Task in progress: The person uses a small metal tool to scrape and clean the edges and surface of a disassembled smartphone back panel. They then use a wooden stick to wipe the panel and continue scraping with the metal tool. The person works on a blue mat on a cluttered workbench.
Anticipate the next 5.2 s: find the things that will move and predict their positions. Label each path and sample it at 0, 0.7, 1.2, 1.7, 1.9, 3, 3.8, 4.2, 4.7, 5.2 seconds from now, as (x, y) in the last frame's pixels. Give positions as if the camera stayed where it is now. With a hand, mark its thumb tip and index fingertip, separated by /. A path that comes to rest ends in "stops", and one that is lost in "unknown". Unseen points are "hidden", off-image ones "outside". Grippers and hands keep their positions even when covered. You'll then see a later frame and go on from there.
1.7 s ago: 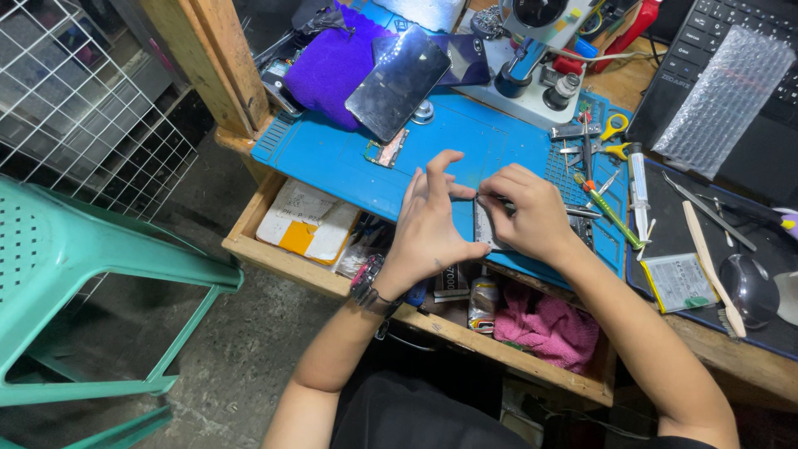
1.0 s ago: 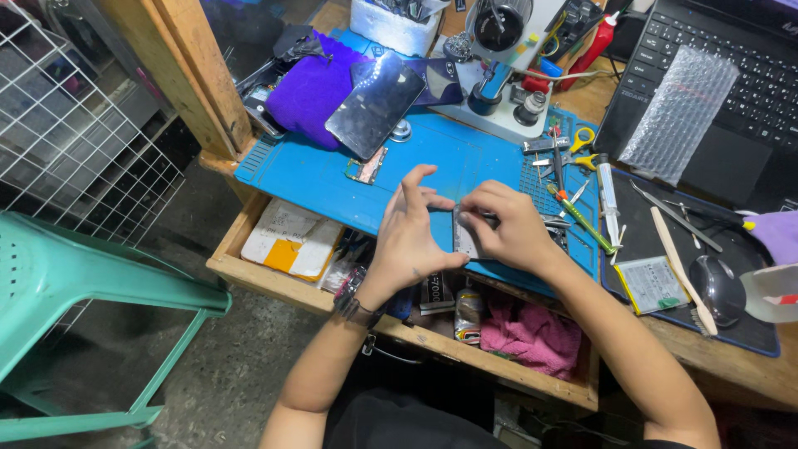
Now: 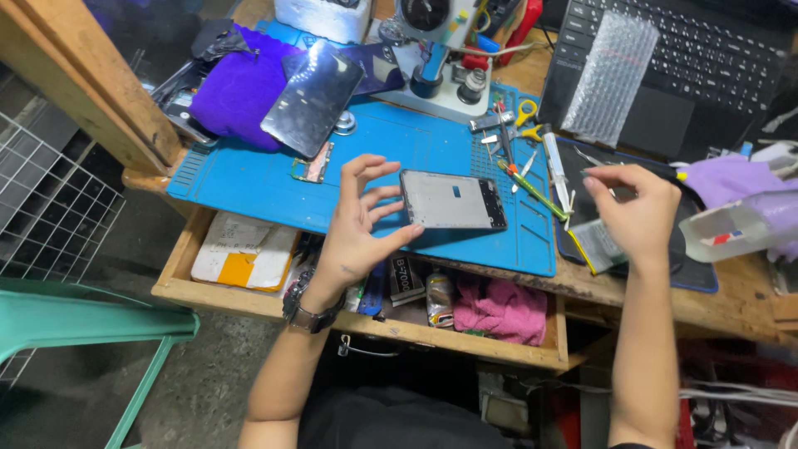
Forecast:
silver smartphone back panel: (453, 202) (461, 213) (451, 227) (436, 245) (441, 239) (436, 242) (436, 243) (437, 236) (441, 221) (415, 210)
wooden toothbrush: (624, 222) (622, 217) (669, 181) (488, 210) (478, 222) (487, 240) (532, 246) (554, 248) (488, 254) (625, 188)
slim metal scraping tool: (617, 181) (574, 195) stops
left hand: (420, 234)/(381, 159) (470, 255)/(434, 173) (441, 281)/(400, 185) (422, 286)/(362, 220) (426, 280)/(370, 222) (411, 275)/(354, 226) (407, 278)/(375, 260) (402, 273)/(379, 251) (406, 256)/(383, 230) (421, 236)/(365, 187)
right hand: (591, 179)/(593, 168) (607, 211)/(620, 211) (695, 168)/(695, 157) (506, 199)/(526, 195) (506, 209)/(529, 206) (513, 235)/(546, 225) (552, 248)/(583, 251) (569, 241)/(607, 256) (512, 244)/(552, 240) (620, 202)/(623, 193)

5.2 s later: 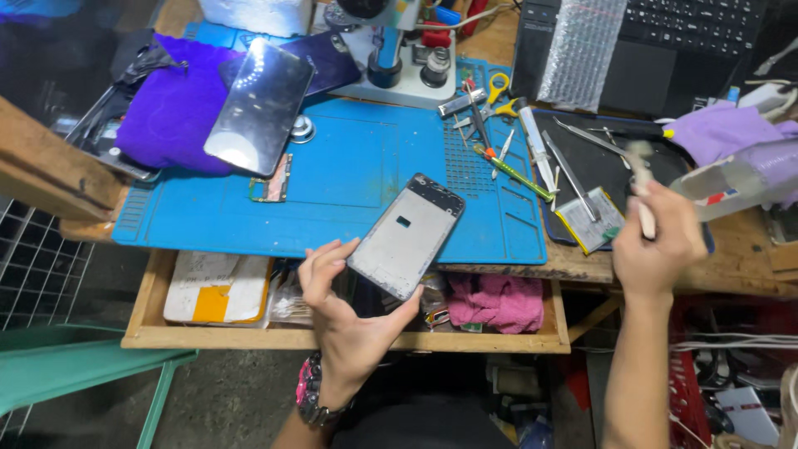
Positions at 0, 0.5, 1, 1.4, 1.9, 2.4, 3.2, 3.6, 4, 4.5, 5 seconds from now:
silver smartphone back panel: (407, 236) (430, 223) (454, 229) stops
wooden toothbrush: (642, 190) (625, 195) (619, 190) stops
slim metal scraping tool: (570, 176) (570, 176) (638, 129) (494, 200) (472, 178) (475, 184) (473, 186) (473, 188) (471, 187) (472, 187) (474, 192)
left hand: (416, 289)/(340, 258) (469, 281)/(417, 265) (448, 319)/(418, 265) (408, 283)/(404, 186) (419, 241)/(419, 157) (419, 243)/(420, 163) (419, 244)/(418, 165) stops
right hand: (637, 204)/(640, 196) (582, 191)/(592, 173) (634, 142)/(652, 127) (474, 204)/(467, 187) (440, 180)/(433, 167) (435, 184)/(430, 174) (435, 190)/(429, 179) (433, 192)/(428, 180) (433, 193)/(427, 183) (432, 195)/(428, 184) (431, 202)/(427, 191)

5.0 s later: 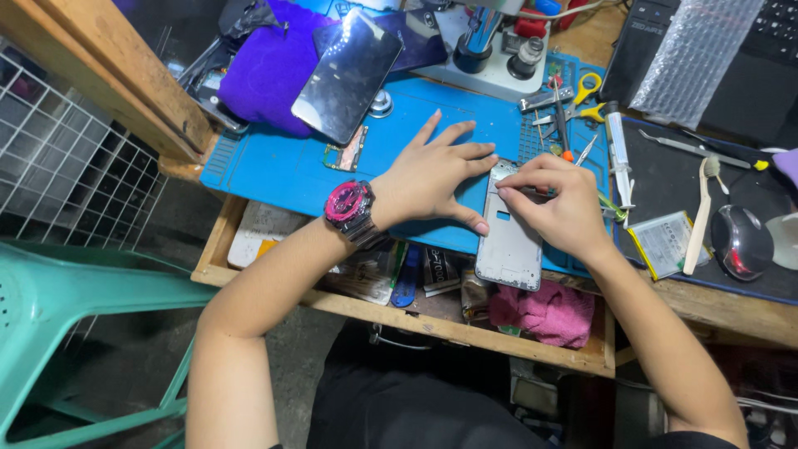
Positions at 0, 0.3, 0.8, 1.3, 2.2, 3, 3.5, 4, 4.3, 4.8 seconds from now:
slim metal scraping tool: (546, 193) (547, 200) (553, 209) (553, 216) (553, 219) (561, 223) (566, 227) (567, 219) (563, 218) (559, 225)
left hand: (481, 240)/(494, 157) (482, 243)/(494, 162) (484, 242)/(497, 160) (488, 242)/(499, 159) (489, 245)/(501, 161) (496, 247)/(507, 165) stops
right hand: (506, 195)/(503, 183) (504, 200)/(503, 187) (510, 201)/(509, 190) (512, 209)/(511, 198) (513, 207)/(511, 197) (521, 211)/(519, 203) (524, 214)/(522, 206) (525, 209)/(523, 201) (521, 210)/(521, 201) (518, 215)/(517, 206)

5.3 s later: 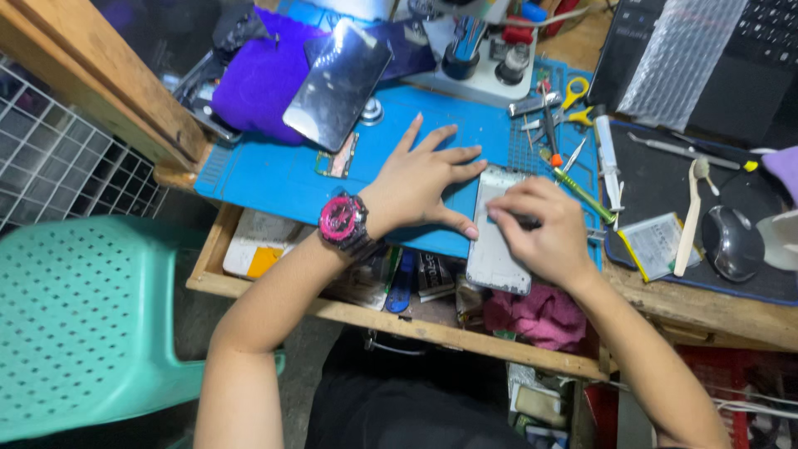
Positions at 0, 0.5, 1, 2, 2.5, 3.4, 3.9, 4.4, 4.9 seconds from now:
right hand: (494, 213)/(492, 203) (497, 211)/(495, 202) (499, 209)/(498, 200) (489, 220)/(487, 212) (492, 216)/(490, 207) (493, 218)/(493, 211) (498, 217)/(500, 210) (505, 217)/(505, 212) (500, 218)/(497, 212)

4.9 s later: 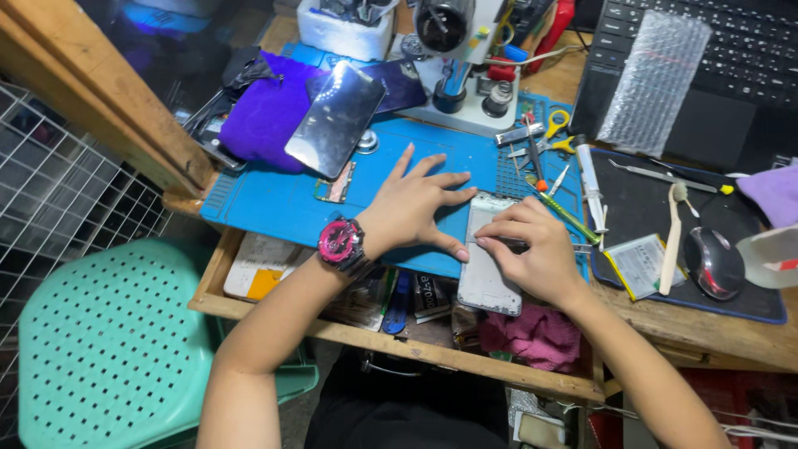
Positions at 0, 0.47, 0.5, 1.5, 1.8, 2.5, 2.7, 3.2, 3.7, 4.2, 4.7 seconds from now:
slim metal scraping tool: (524, 244) (525, 246) (525, 248) (523, 246) (519, 245) (517, 250) (516, 255) (519, 259) (520, 266) (523, 263) (520, 259)
left hand: (462, 266)/(474, 193) (460, 267)/(472, 193) (460, 267)/(472, 193) (459, 267)/(471, 193) (458, 268)/(470, 193) (453, 275)/(466, 198) (453, 278)/(464, 199) (456, 278)/(467, 202) (459, 282)/(470, 206) stops
right hand: (484, 238)/(480, 232) (483, 238)/(482, 232) (482, 239)/(482, 232) (483, 237)/(482, 230) (479, 241)/(478, 234) (475, 245)/(474, 239) (477, 248)/(476, 242) (480, 252)/(477, 245) (479, 262)/(477, 255) (482, 258)/(479, 249) (479, 256)/(480, 249)

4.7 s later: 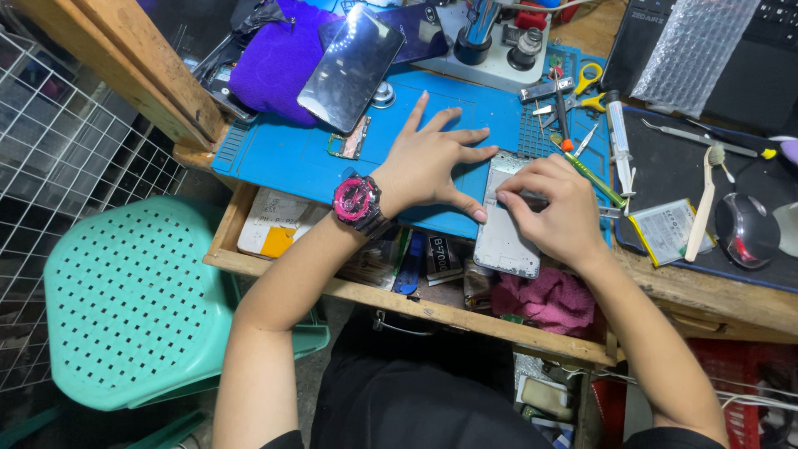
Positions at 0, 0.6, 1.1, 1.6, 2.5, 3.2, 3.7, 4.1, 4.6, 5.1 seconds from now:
slim metal scraping tool: (546, 202) (548, 209) (550, 211) (544, 217) (548, 216) (545, 215) (539, 222) (539, 219) (538, 222) (539, 227)
left hand: (480, 229)/(494, 151) (480, 229)/(494, 151) (479, 230)/(493, 153) (478, 230)/(492, 153) (472, 241)/(496, 150) (468, 240)/(491, 149) (466, 243)/(489, 152) stops
right hand: (502, 200)/(504, 193) (506, 201)/(506, 196) (507, 201)/(507, 196) (501, 210)/(501, 204) (501, 208)/(501, 201) (500, 207)/(499, 198) (494, 209)/(493, 202) (496, 209)/(496, 202) (496, 210)/(496, 203) (495, 217)/(495, 211)

